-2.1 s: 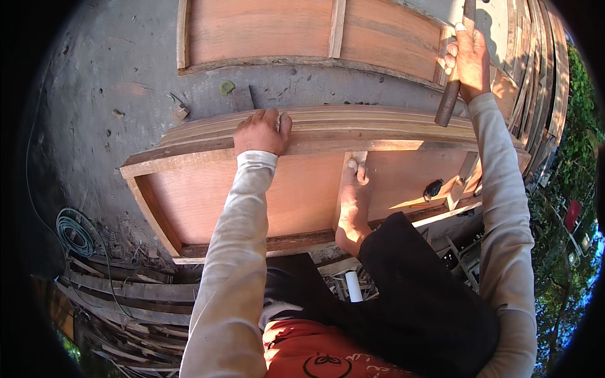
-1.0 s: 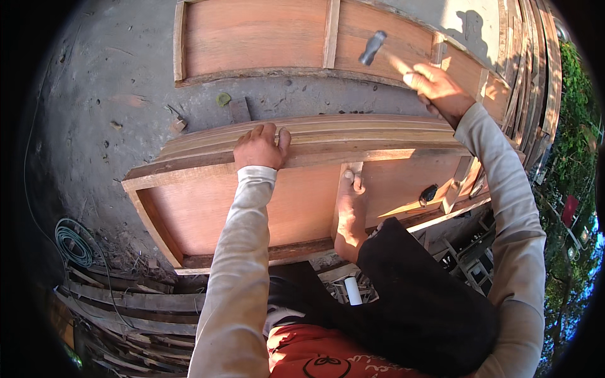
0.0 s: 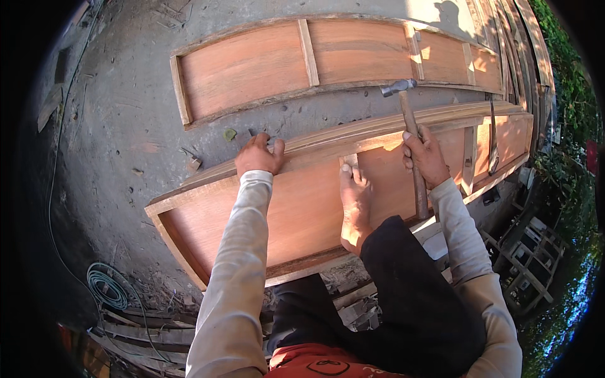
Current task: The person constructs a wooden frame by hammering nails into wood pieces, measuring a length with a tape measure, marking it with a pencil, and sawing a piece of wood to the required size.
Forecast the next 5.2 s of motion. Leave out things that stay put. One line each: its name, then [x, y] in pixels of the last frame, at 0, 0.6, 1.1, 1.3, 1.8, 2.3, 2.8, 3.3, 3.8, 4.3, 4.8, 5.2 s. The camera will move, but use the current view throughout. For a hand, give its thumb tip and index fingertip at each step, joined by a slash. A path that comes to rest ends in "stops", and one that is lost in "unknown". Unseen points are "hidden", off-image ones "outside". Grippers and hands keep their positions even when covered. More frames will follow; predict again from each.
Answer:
hammer: [412, 137] [382, 287] [361, 339] [362, 337] [369, 308] [380, 296] [389, 295] [387, 301] [382, 303] [390, 292] [390, 306] [392, 309]
nail: hidden [298, 233] [400, 271] [410, 271] [405, 258] [398, 252] [394, 249] stops
left hand: [278, 143]/[266, 144] [305, 243]/[305, 234] [405, 281]/[407, 274] [414, 279]/[417, 273] [407, 267]/[406, 265] [402, 260]/[401, 258] [399, 256]/[397, 254] [399, 255]/[397, 255] [419, 251]/[424, 251] [394, 239]/[403, 234] stops
right hand: [404, 140]/[403, 140] [377, 275]/[387, 267] [359, 341]/[358, 337] [358, 345]/[355, 338] [367, 315]/[362, 310] [379, 300]/[375, 296] [387, 299]/[382, 298] [388, 300]/[382, 300] [383, 303]/[377, 303] [388, 295]/[383, 295] [391, 302]/[387, 302] [395, 301]/[389, 300]

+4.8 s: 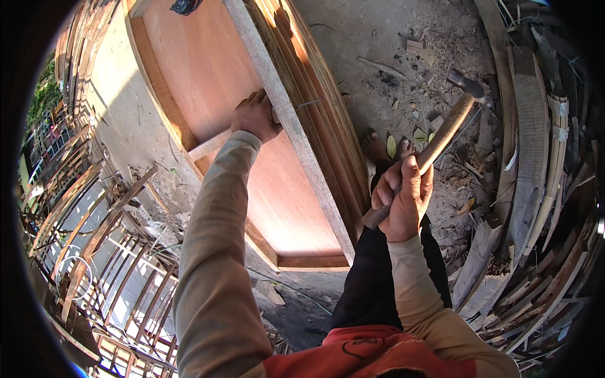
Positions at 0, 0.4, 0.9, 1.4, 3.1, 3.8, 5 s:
hammer: [430, 151] [444, 150] [335, 158] [388, 144] [324, 159] [351, 149] [340, 165]
left hand: [280, 118]/[274, 97] [281, 115]/[276, 93] [277, 115]/[272, 93] [276, 123]/[270, 102] [272, 124]/[268, 100] [271, 123]/[264, 101] [263, 126]/[257, 97]
right hand: [400, 159]/[395, 167] [400, 148]/[396, 158] [347, 165]/[348, 174] [375, 162]/[374, 169] [341, 154]/[342, 164] [375, 150]/[370, 154] [337, 191]/[346, 198]

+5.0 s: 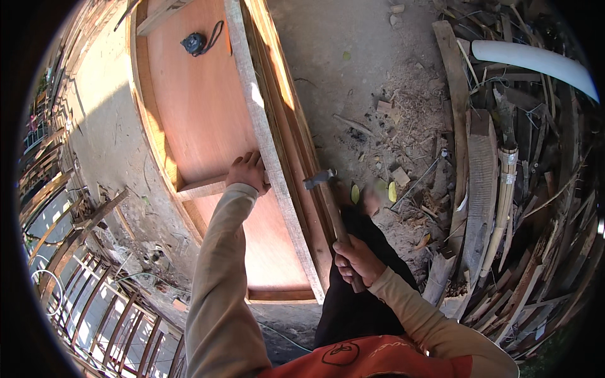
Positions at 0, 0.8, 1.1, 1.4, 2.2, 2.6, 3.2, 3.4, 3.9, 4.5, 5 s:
hammer: [337, 225] hidden hidden hidden hidden outside hidden hidden hidden hidden hidden
tape measure: [194, 43] [194, 43] [194, 43] [182, 56] [204, 52] outside hidden hidden hidden hidden hidden
orange pencil: [230, 40] [230, 40] [230, 40] [230, 40] [214, 36] outside hidden hidden hidden hidden hidden
left hand: [265, 182]/[262, 155] [242, 181]/[243, 154] [191, 63]/[183, 61] [179, 15]/[160, 23] outside/[197, 7] unknown
right hand: [336, 244]/[341, 248] [448, 265]/[452, 261] [469, 217]/[472, 212] [480, 116]/[480, 115] outside unknown

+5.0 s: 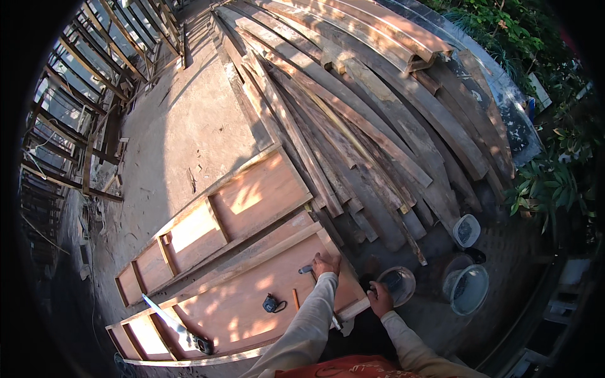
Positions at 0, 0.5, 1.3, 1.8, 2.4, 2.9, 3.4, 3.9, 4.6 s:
reddish wooden plank: [340, 128] [340, 128] [364, 113] [331, 124] [339, 132] [357, 127] [343, 129] stops
narrow wooden beam: [291, 130] [291, 130] [291, 130] [291, 130] [291, 130] [291, 130] [291, 130] [314, 148] [333, 135]
left hand: [337, 257]/[316, 253] [347, 230]/[331, 236] [353, 225]/[339, 232] [347, 238]/[333, 244] [349, 236]/[333, 239] [343, 230]/[325, 234] [347, 227]/[327, 234] [346, 229]/[326, 236] [346, 235]/[329, 240]
right hand: [368, 293]/[370, 283] [418, 186]/[424, 175] [415, 168]/[417, 160] [375, 207]/[381, 194] [394, 204]/[397, 194] [400, 174]/[402, 169] [346, 200]/[351, 199] [343, 194]/[342, 195] [374, 181]/[367, 186]

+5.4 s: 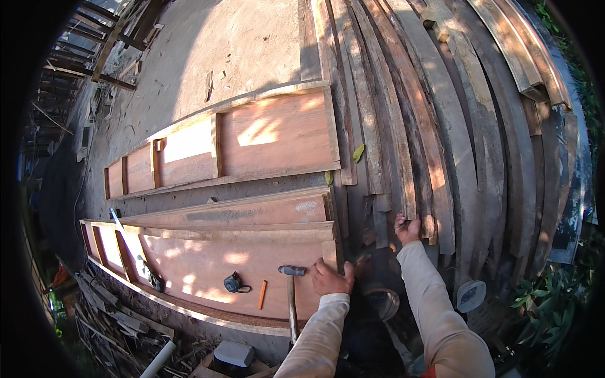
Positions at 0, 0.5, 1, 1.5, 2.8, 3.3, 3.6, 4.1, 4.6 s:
framed plywood panel: [208, 144] [208, 144] [208, 144] [208, 144] [208, 144] [213, 137] [210, 141] [195, 145] [195, 146]
narrow wooden beam: [390, 104] [378, 115] [390, 117] stops
left hand: [346, 264]/[320, 258] [347, 261]/[319, 256] [348, 255]/[324, 250] [355, 251]/[327, 244] [288, 194]/[277, 187] [280, 187]/[268, 185] [274, 186]/[263, 185] [266, 188]/[259, 189] [258, 186]/[254, 184]
right hand: [413, 209]/[403, 210] [401, 214]/[390, 210] [352, 206]/[350, 209] [343, 224]/[348, 226] [325, 162]/[331, 158] [321, 149]/[332, 151] [316, 153]/[326, 155] [315, 153]/[325, 154] [323, 158]/[333, 157]

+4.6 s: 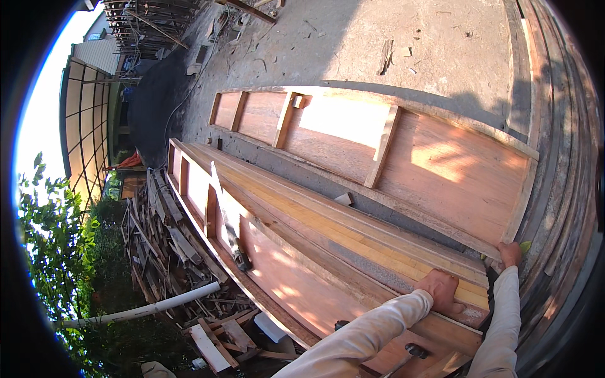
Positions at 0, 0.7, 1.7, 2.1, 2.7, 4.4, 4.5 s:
framed plywood panel: [354, 137] [377, 120] [333, 99] stops
long wooden batten: [475, 248] [475, 248] [475, 248] [498, 227] [548, 289] [328, 359] [331, 359]
left hand: [461, 303]/[450, 281] [478, 280]/[460, 261] [481, 283]/[475, 265] [479, 286]/[472, 269] [461, 318]/[458, 296] outside outside
right hand: [501, 244]/[507, 245] [491, 210]/[496, 214] [480, 285]/[472, 281] [486, 296]/[480, 288] outside outside outside/[314, 377]

